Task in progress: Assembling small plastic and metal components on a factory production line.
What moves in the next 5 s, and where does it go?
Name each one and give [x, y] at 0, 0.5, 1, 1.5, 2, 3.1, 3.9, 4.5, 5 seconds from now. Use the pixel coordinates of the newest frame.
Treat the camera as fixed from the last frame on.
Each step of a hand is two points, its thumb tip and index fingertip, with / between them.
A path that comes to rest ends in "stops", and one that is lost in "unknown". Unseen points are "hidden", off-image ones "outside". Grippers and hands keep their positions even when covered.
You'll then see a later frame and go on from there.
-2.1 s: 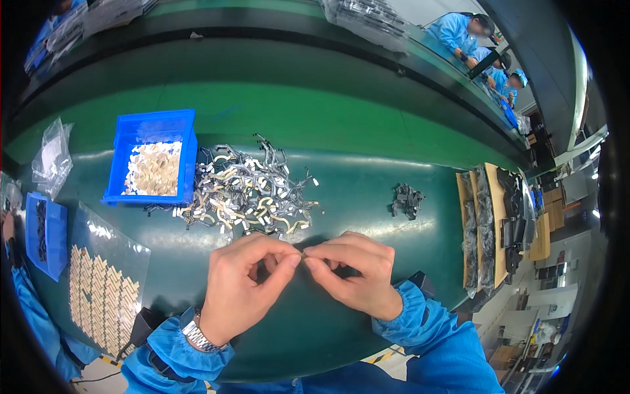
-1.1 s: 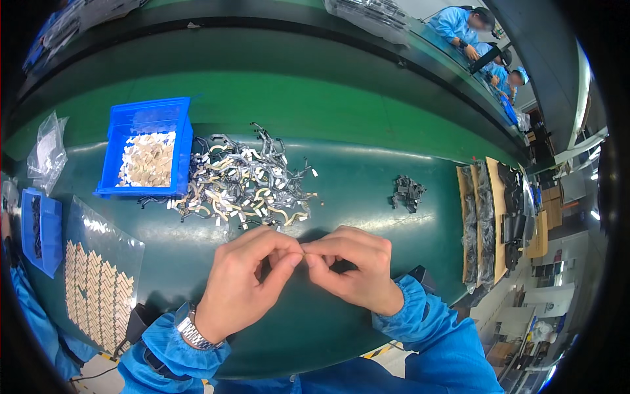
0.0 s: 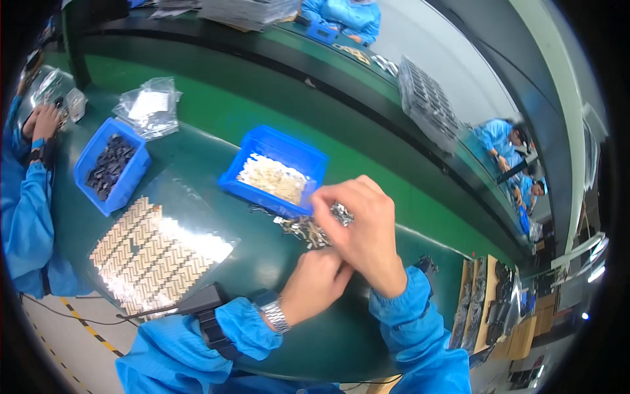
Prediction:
small thin adhesive metal strip: hidden hidden hidden [359, 297] [352, 292] [355, 291] [353, 288] [365, 269] [368, 265]
left hand: [350, 265]/[349, 264] [360, 265]/[360, 260] [351, 279]/[358, 272] [336, 299]/[357, 294] [335, 290]/[350, 290] [353, 294]/[354, 285] [350, 294]/[348, 288] [271, 176]/[267, 175] [163, 165]/[163, 160]
right hand: [320, 206]/[320, 199] [347, 207]/[351, 206] [371, 273]/[360, 279] [370, 289]/[355, 298] [357, 296]/[352, 301] [355, 292]/[364, 286] [355, 289]/[361, 285] [362, 276]/[365, 275] [363, 273]/[367, 274]

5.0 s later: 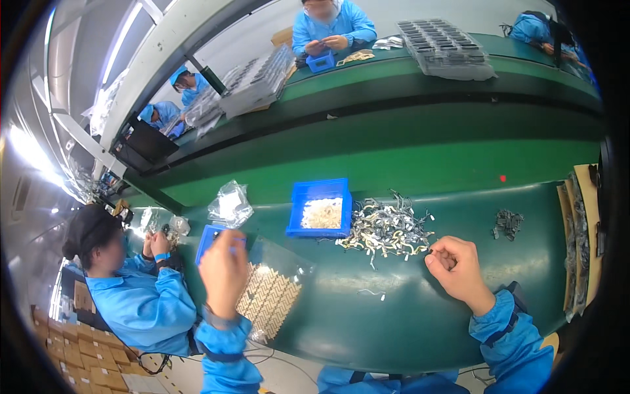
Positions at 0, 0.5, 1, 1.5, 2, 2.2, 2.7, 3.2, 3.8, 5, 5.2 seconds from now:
small thin adhesive metal strip: [429, 250] hidden hidden hidden hidden hidden hidden hidden hidden [427, 286] [425, 288]
left hand: [240, 244]/[239, 241] [228, 267]/[226, 262] [228, 261]/[224, 254] [202, 234]/[206, 241] [405, 270]/[408, 274] [386, 250]/[385, 262] [392, 261]/[392, 263] [381, 257]/[378, 271] [388, 264]/[389, 261] [417, 299]/[403, 290] [417, 301]/[402, 292]
right hand: [426, 260]/[432, 258] [423, 261]/[432, 262] [422, 259]/[430, 260] [426, 262]/[435, 262] [411, 262]/[415, 260] stops

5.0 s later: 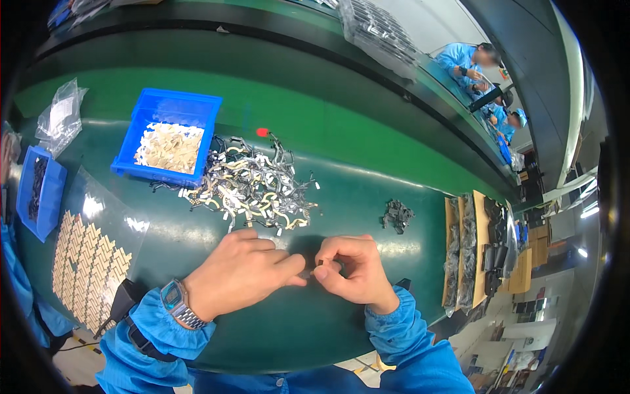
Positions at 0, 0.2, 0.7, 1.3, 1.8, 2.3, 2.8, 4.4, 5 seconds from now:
small black plastic piece: [305, 275] [302, 279] [301, 279] [299, 279] [297, 277] hidden hidden [283, 254] [279, 261]
left hand: [300, 287]/[280, 274] [299, 289]/[280, 277] [297, 289]/[278, 276] [295, 290]/[278, 277] [294, 290]/[276, 276] [281, 275]/[272, 266] [279, 265]/[275, 260] [278, 266]/[272, 262] [286, 271]/[275, 258]
right hand: [312, 270]/[322, 269] [310, 273]/[322, 272] [309, 275]/[322, 276] [305, 277]/[318, 277] [303, 276]/[316, 276] [288, 270]/[302, 273] [286, 257]/[298, 262] [284, 260]/[293, 261] [285, 272]/[286, 266]

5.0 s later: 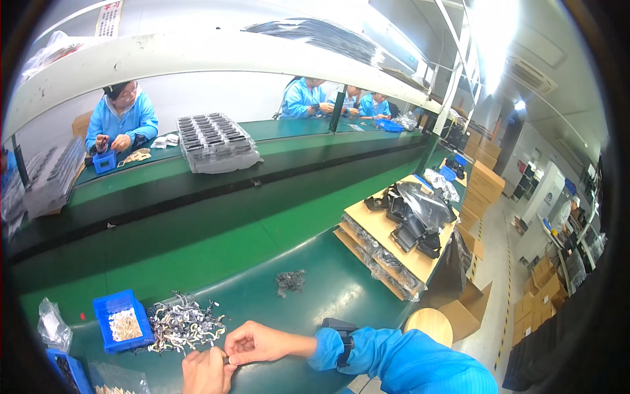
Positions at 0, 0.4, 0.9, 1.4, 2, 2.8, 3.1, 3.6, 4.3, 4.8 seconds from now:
small black plastic piece: [225, 360] [225, 359] [226, 359] [227, 360] [230, 359] [222, 352] [220, 350] [223, 354] [294, 273] hidden
left hand: [234, 363]/[223, 359] [232, 360]/[225, 358] [227, 360]/[227, 360] [225, 361]/[229, 362] [233, 362]/[226, 366] [215, 353]/[216, 359] [218, 354]/[219, 360] [221, 354]/[223, 359] [240, 359]/[225, 365] [240, 358]/[225, 364]
right hand: [230, 363]/[235, 360] [233, 361]/[232, 361] [232, 360]/[232, 361] [232, 360]/[236, 363] [232, 362]/[243, 362] [227, 351]/[220, 349] [227, 350]/[222, 346] [226, 359]/[228, 353] [297, 278]/[297, 268] [309, 257]/[308, 254]

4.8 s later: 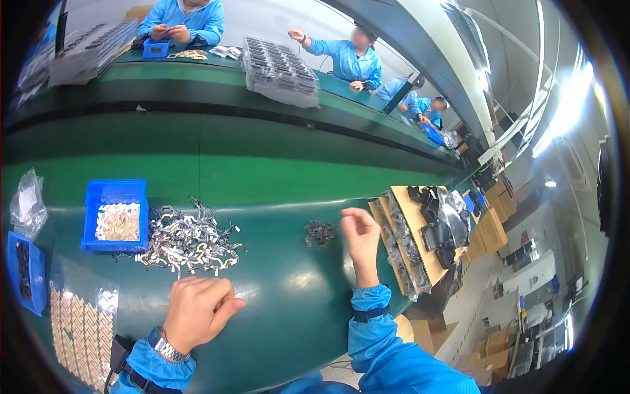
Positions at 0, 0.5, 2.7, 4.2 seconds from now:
left hand: [244, 301]/[222, 303] [298, 385]/[284, 380] unknown
right hand: [345, 218]/[344, 214] outside [556, 277]/[559, 309] [233, 265]/[237, 257]

